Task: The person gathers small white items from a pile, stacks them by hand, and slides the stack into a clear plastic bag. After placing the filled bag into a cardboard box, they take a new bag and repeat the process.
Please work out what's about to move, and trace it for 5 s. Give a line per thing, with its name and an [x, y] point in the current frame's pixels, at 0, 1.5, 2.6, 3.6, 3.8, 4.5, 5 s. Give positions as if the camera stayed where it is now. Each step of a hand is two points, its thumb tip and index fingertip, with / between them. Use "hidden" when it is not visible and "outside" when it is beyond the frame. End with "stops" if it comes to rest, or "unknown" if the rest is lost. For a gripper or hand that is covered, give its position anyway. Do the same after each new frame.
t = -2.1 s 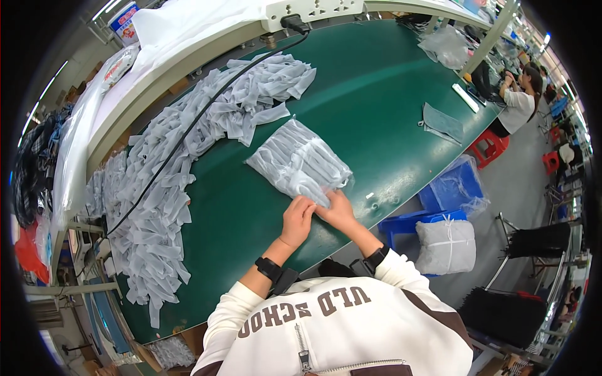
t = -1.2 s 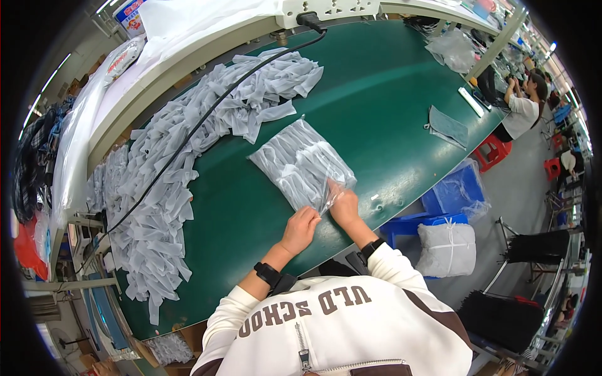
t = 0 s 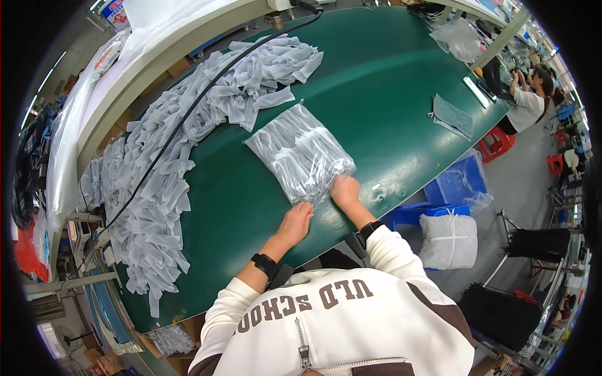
left hand: [311, 214]/[308, 212] [299, 170]/[283, 149] [307, 215]/[302, 219] [311, 208]/[305, 214] [310, 210]/[307, 215] [301, 205]/[287, 203] [301, 205]/[286, 187]
right hand: [333, 180]/[339, 185] [296, 141]/[292, 118] [305, 191]/[295, 164] [345, 174]/[346, 154] [350, 163]/[350, 155] [355, 172]/[359, 164] [360, 159]/[358, 151]

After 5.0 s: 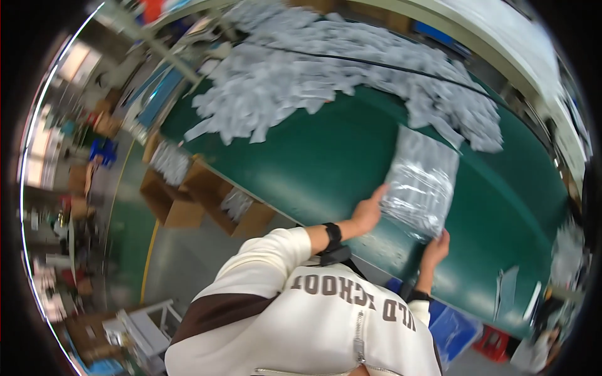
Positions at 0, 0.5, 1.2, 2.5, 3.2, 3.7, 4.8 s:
clear bag full of white sleeves: [421, 181] [352, 199] [186, 215] [231, 202] stops
left hand: [376, 209]/[384, 186] [294, 203]/[314, 198] [166, 226]/[172, 219] [228, 212]/[230, 213] [241, 213]/[242, 215] [221, 218]/[223, 215] [208, 115]/[230, 112]
right hand: [439, 235]/[443, 228] [425, 196]/[420, 182] [210, 200]/[208, 201] [239, 185]/[239, 186] [233, 199]/[235, 199] [205, 30]/[213, 25] [204, 168]/[196, 157]

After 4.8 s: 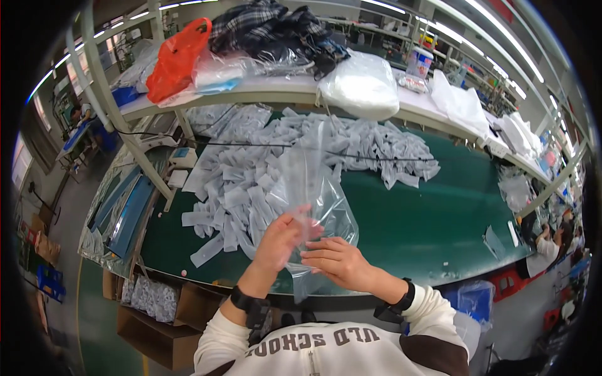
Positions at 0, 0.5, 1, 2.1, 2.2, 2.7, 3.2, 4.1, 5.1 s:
clear plastic bag: [312, 202] [320, 263] [347, 249] [373, 229] [397, 220] [398, 239] [408, 231] stops
stack of white sleeves: hidden hidden hidden hidden hidden hidden [327, 220] [335, 255] [349, 272]
white translucent sleeve: hidden hidden hidden hidden hidden hidden [328, 201] [326, 228] [326, 228]
left hand: [295, 222]/[308, 216] [317, 253]/[320, 259] [344, 237]/[342, 242] [404, 242]/[402, 244] [412, 249]/[409, 247] [328, 206]/[323, 191] [319, 227]/[325, 213] [319, 262]/[322, 257] [340, 279]/[339, 270]
right hand: [314, 274]/[307, 265] [340, 263]/[338, 228] [372, 228]/[375, 239] [387, 239]/[393, 222] [394, 239]/[404, 223] [412, 251]/[419, 240] [446, 241]/[446, 239] [363, 241]/[363, 238] [356, 253]/[357, 247]

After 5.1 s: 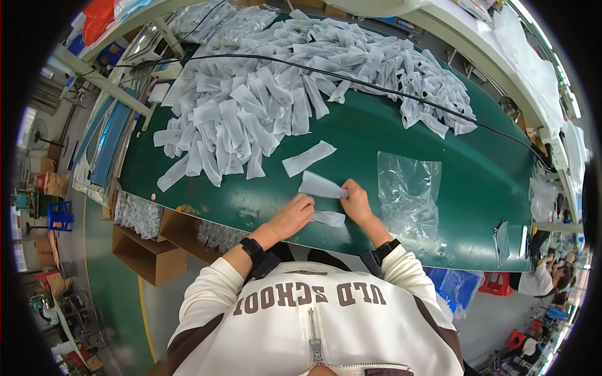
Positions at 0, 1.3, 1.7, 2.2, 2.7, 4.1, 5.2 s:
stack of white sleeves: [325, 218] [317, 213] [314, 208] [320, 208] stops
white translucent sleeve: [309, 158] [308, 181] [311, 193] hidden hidden hidden hidden
white translucent sleeve: [316, 98] [316, 98] [316, 98] [320, 97] [321, 168] hidden hidden
white translucent sleeve: hidden [301, 113] [301, 113] [301, 113] [301, 113] [307, 154] [321, 187]
left hand: [312, 223]/[313, 213] [302, 221]/[301, 205] [305, 216]/[303, 200] [308, 223]/[308, 205] [308, 222]/[311, 199] [312, 224]/[315, 192] [309, 224]/[312, 193]
right hand: [343, 194]/[345, 187] [333, 174]/[331, 173] [327, 198]/[322, 192] [329, 106]/[330, 104] [342, 180]/[343, 179] [328, 169]/[332, 168] [346, 185]/[346, 180]

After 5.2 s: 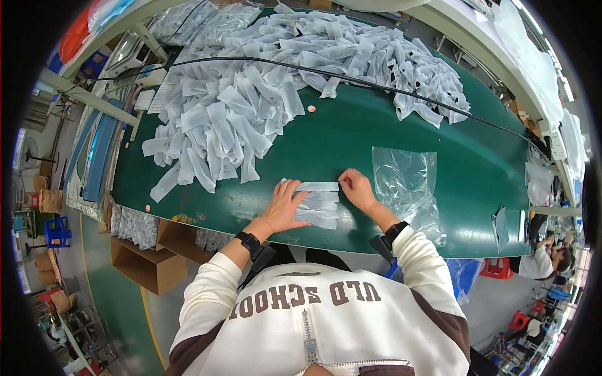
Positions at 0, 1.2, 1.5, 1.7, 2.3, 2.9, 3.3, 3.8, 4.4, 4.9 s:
clear plastic bag: [406, 191] [406, 191] [406, 191] [406, 191] [406, 191] [406, 191] [410, 190] [406, 166] [406, 174] [414, 179]
stack of white sleeves: [318, 207] [314, 203] [313, 201] [315, 202] [310, 201] [356, 236] [405, 236] [400, 171] [402, 158] [419, 163]
left hand: [307, 224]/[308, 193] [307, 222]/[306, 190] [307, 223]/[306, 190] [307, 221]/[307, 190] [299, 200]/[295, 185] [356, 206]/[360, 195] [390, 223]/[401, 216] [396, 211]/[411, 207] [407, 220]/[417, 215] [362, 176]/[367, 158]
right hand: [342, 182]/[341, 177] [330, 196]/[329, 195] [328, 197]/[330, 192] [326, 201]/[327, 194] [302, 220]/[301, 185] [347, 254]/[365, 224] [391, 251]/[416, 235] [394, 177]/[388, 175] [392, 171]/[411, 160] [406, 190]/[421, 176]

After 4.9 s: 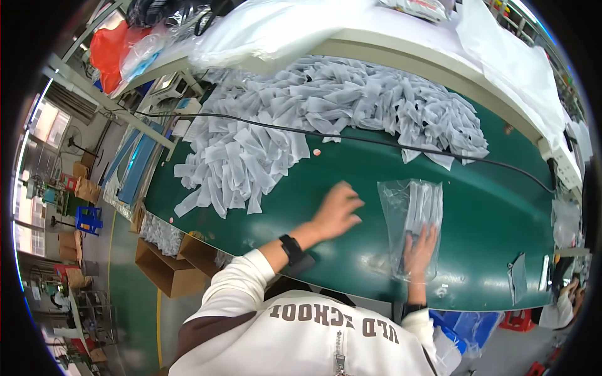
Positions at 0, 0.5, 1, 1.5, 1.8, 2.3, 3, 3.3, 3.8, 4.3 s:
stack of white sleeves: hidden hidden [302, 223] [307, 237] [318, 255] [317, 266] [322, 264] [321, 266] [311, 264] [313, 263]
white translucent sleeve: hidden hidden [325, 190] [318, 212] [329, 222] [321, 248] [320, 258] hidden hidden hidden
white translucent sleeve: hidden hidden hidden [313, 190] [313, 190] [313, 190] [313, 190] [314, 193] [326, 233] [313, 247]
loose bunch of white sleeves: hidden [293, 147] [300, 193] [279, 202] stops
left hand: [358, 219]/[362, 202] [303, 159]/[301, 150] [288, 224]/[295, 218] [300, 247]/[306, 232] [299, 252]/[305, 245] [305, 256]/[307, 250] [306, 262]/[313, 251] [303, 266]/[311, 254] [293, 264]/[299, 254] [297, 263]/[300, 253]
right hand: [411, 237]/[427, 223] [441, 302]/[444, 296] [323, 230]/[315, 214] [316, 233]/[318, 232] [335, 232]/[345, 234] [338, 260]/[338, 257] [339, 259]/[335, 255] [330, 191]/[317, 183] [344, 237]/[349, 236] [327, 252]/[331, 257]

